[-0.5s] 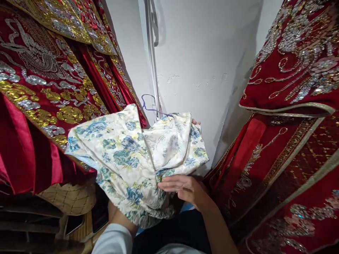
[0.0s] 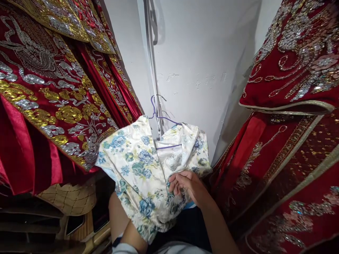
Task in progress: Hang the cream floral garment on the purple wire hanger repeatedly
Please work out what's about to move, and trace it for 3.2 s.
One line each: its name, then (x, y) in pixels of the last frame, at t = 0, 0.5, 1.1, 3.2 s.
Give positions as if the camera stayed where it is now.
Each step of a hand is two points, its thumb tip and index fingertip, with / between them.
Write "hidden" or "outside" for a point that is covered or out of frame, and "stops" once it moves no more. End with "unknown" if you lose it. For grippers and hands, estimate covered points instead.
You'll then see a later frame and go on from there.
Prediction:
cream floral garment: (151, 173) (154, 166) (155, 164) (173, 186)
right hand: (175, 175)/(168, 183) (166, 174)/(170, 186) (167, 180)/(169, 189) unknown

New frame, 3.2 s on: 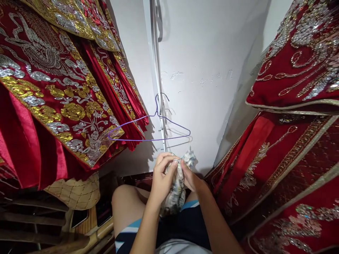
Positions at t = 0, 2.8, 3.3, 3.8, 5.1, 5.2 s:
cream floral garment: (176, 185) (168, 150) (165, 154) (163, 158) (158, 160) (158, 161)
purple wire hanger: (155, 126) (147, 116) (158, 114) (168, 113) (162, 126) (162, 126)
left hand: (176, 162)/(178, 160) (136, 125)/(135, 131) unknown

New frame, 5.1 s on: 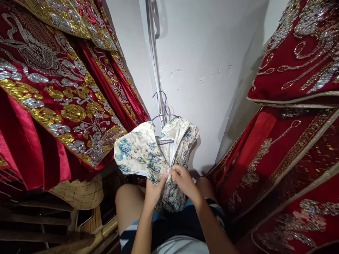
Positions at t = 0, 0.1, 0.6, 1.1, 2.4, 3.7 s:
cream floral garment: (159, 159) (159, 160) (159, 160) (161, 156) (166, 160) (162, 171)
left hand: (168, 175)/(164, 170) (168, 176)/(164, 171) (158, 172)/(150, 170) (169, 178)/(172, 179) unknown
right hand: (170, 170)/(175, 178) (171, 172)/(175, 180) (172, 170)/(175, 179) (168, 157)/(170, 164) (171, 166)/(172, 169) (172, 136)/(173, 140)

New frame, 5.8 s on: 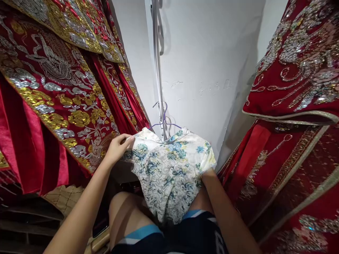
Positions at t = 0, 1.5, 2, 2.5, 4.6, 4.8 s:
cream floral garment: (169, 168) hidden (156, 175) (158, 170) (162, 166) (167, 169)
right hand: (210, 142)/(200, 141) (203, 174)/(190, 178) (180, 173)/(177, 181) (172, 175)/(171, 185) (161, 168)/(162, 176) (168, 170)/(168, 177)

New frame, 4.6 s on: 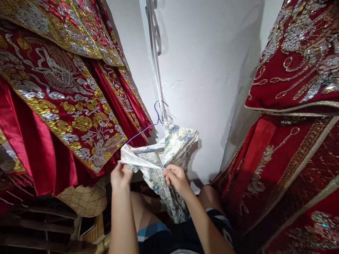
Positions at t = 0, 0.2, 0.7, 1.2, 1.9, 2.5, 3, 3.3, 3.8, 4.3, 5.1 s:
cream floral garment: (165, 166) (171, 169) (180, 186) (176, 182) (169, 174) (170, 169) (165, 170) (171, 159) (138, 199) (172, 167) (162, 167)
purple wire hanger: (159, 131) (159, 131) (159, 131) (159, 131) (159, 131) (159, 131) (159, 131) (156, 124) (129, 175) (178, 125) (164, 130)
right hand: (165, 169)/(166, 176) (171, 170)/(172, 177) (187, 165)/(175, 173) (181, 142)/(179, 136) (191, 144)/(189, 131) (201, 136)/(200, 140) (205, 134)/(199, 137) (205, 121)/(201, 121) (179, 148)/(176, 145) (220, 131)/(220, 132) (172, 175)/(173, 182)

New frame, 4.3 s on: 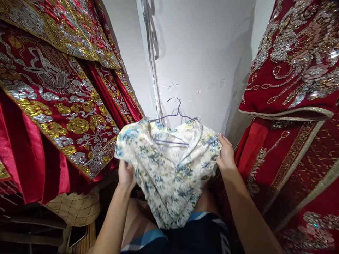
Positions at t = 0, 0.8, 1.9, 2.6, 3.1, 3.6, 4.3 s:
cream floral garment: (168, 169) (159, 170) (164, 169) (169, 175) (170, 172) (167, 173) (158, 166)
purple wire hanger: (175, 127) (161, 132) stops
right hand: (216, 133)/(216, 135) (169, 178)/(170, 185) (167, 147)/(166, 152) (168, 142)/(169, 148) (168, 134)/(168, 138) (170, 144)/(172, 149) (168, 159)/(170, 162)

